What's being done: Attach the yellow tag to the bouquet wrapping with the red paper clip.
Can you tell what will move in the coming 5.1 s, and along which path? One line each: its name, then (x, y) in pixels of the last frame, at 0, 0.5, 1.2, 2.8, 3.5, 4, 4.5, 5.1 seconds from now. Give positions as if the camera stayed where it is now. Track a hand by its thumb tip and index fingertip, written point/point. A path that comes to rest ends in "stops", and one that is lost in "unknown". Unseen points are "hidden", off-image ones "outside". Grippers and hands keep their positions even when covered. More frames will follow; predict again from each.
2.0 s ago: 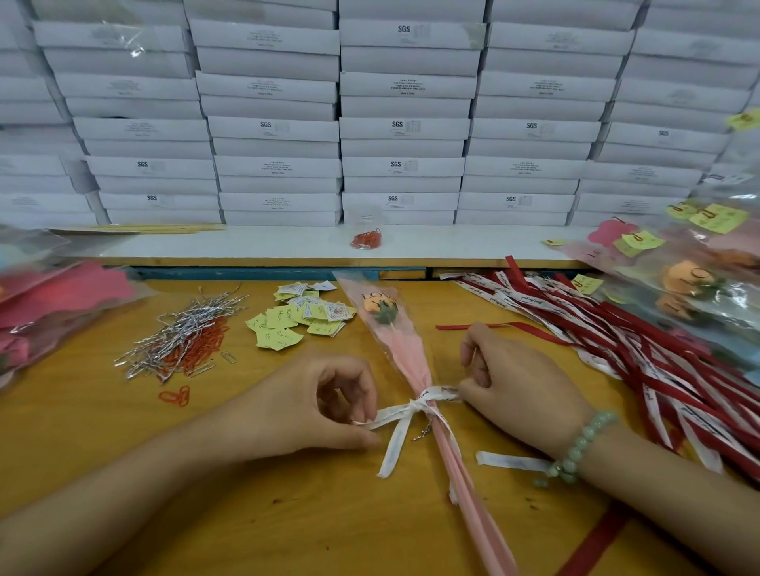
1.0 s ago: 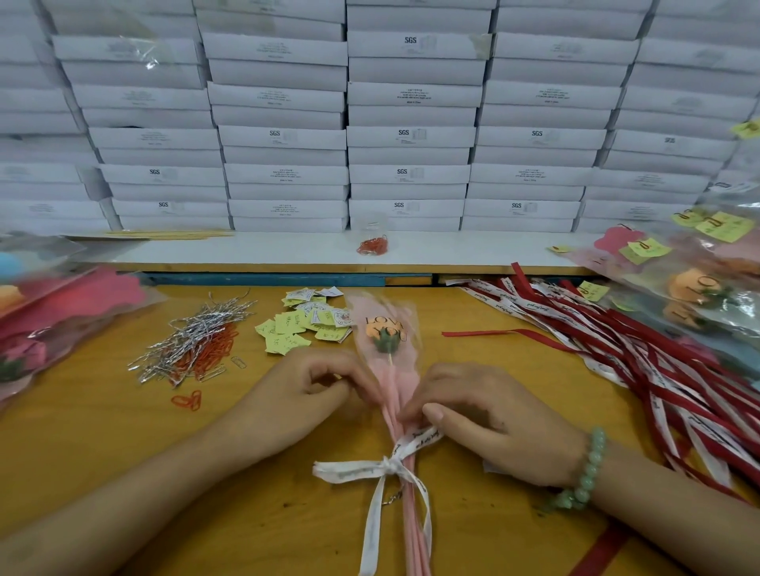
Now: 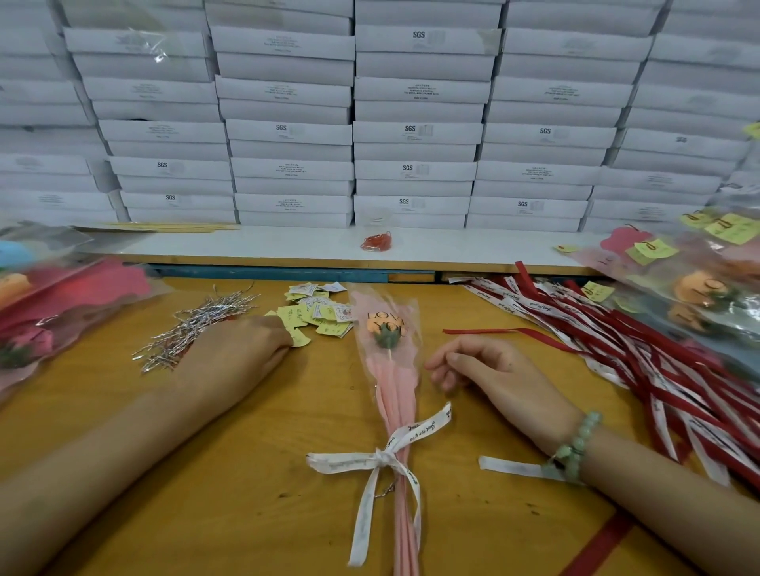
orange rose bouquet in pink wrapping: (397, 398) (397, 398) (398, 397) (335, 433) (354, 431) (404, 466) stops
white printed ribbon: (384, 458) (384, 458) (384, 458) (227, 530) (235, 537) (439, 540) (454, 558) hidden
yellow paper tag: (332, 329) (317, 334) (401, 307) (430, 312) (404, 312) (399, 327) (394, 353) (392, 355)
red paper clip: (182, 391) (182, 391) (182, 391) (182, 374) (277, 365) (348, 359) (382, 326) (383, 326)
left hand: (294, 339)/(303, 337) (298, 336)/(307, 331) (249, 281)/(264, 259) (192, 357)/(204, 366) (370, 370)/(398, 375) (353, 347)/(369, 334) (383, 322)/(384, 307) (390, 329)/(380, 310)
right hand: (448, 354)/(425, 366) (439, 334)/(419, 350) (400, 300)/(398, 302) (431, 303)/(431, 311) (405, 302)/(403, 319) (395, 325)/(397, 310) (384, 341)/(392, 335) (384, 338)/(383, 335)

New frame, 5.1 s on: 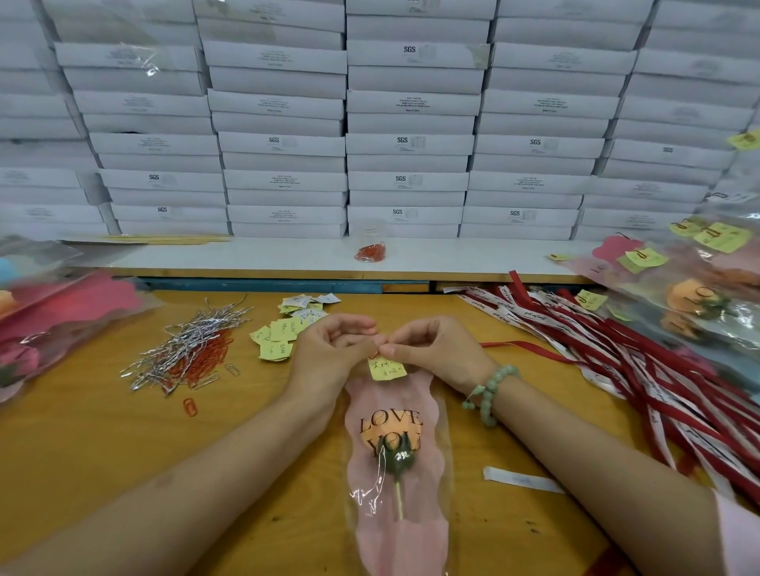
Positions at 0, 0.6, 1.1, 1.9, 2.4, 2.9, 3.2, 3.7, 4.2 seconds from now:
red paper clip: (378, 340) (394, 333) (415, 317) (392, 326) (389, 334) (398, 331) (397, 336) (391, 338) (387, 349)
left hand: (385, 342)/(375, 323) (394, 350)/(392, 331) (390, 349)/(393, 339) (389, 350)/(393, 342) (387, 349)/(390, 343) (383, 351)/(382, 343) stops
right hand: (379, 351)/(378, 348) (390, 337)/(390, 341) (417, 314)/(421, 319) (397, 325)/(398, 322) (393, 332)/(389, 322) (398, 322)/(398, 311) (397, 326)/(399, 315) (392, 328)/(392, 320) (387, 335)/(385, 327)

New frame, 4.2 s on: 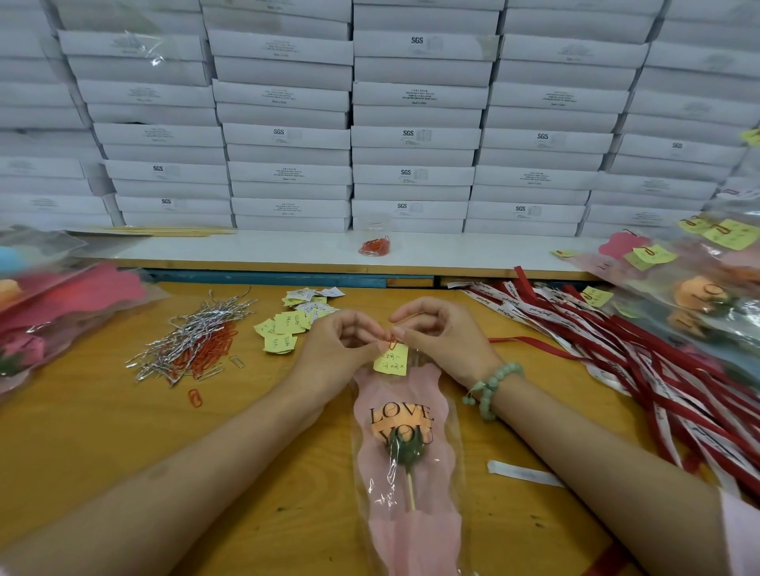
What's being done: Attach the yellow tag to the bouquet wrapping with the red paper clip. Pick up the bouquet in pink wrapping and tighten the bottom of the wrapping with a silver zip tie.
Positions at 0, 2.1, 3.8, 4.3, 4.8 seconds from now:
tagged pink rose bouquet in clear sleeve: hidden hidden (754, 336) (729, 303) (741, 283)

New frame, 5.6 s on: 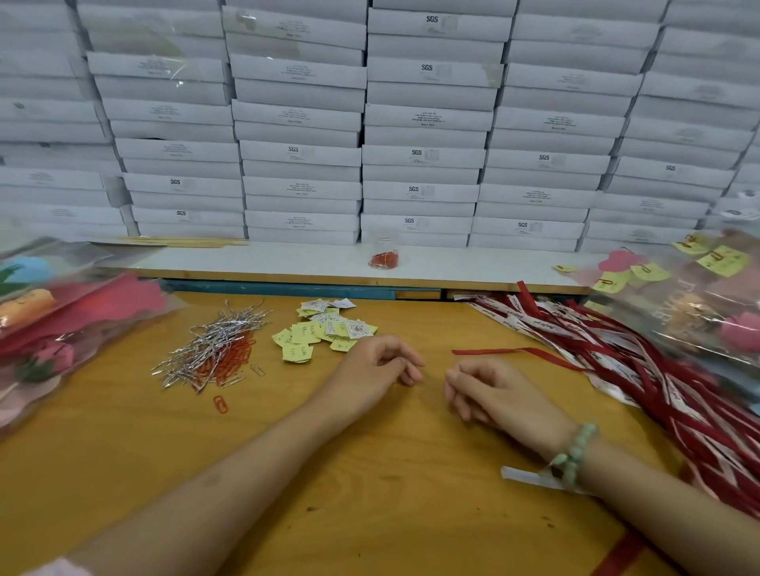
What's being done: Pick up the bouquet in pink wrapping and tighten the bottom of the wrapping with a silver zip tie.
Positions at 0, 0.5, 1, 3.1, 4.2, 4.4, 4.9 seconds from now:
left hand: (402, 361)/(422, 364) (368, 205)/(406, 213) unknown

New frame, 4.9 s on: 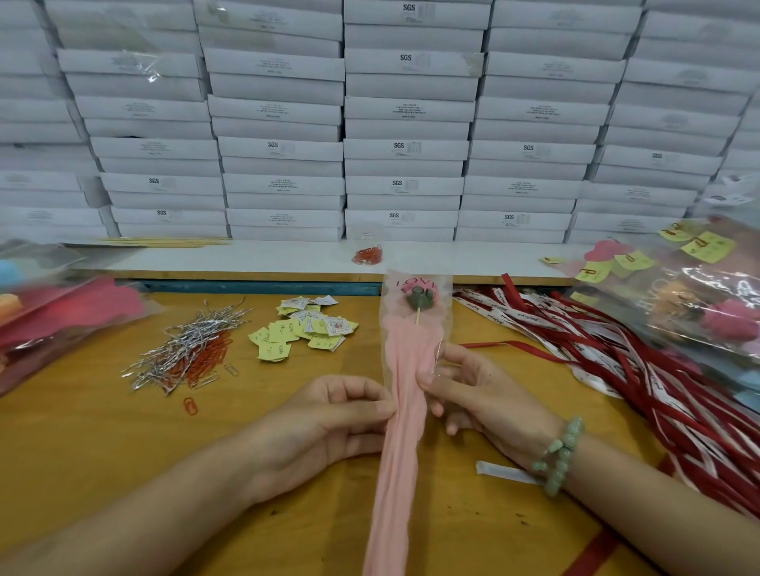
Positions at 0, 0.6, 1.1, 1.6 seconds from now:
left hand: (401, 412)/(404, 410) (398, 412)/(410, 397) (401, 423)/(411, 394) (406, 422)/(416, 393)
right hand: (412, 379)/(401, 367) (423, 394)/(412, 395) (412, 416)/(401, 404) (400, 420)/(397, 398)

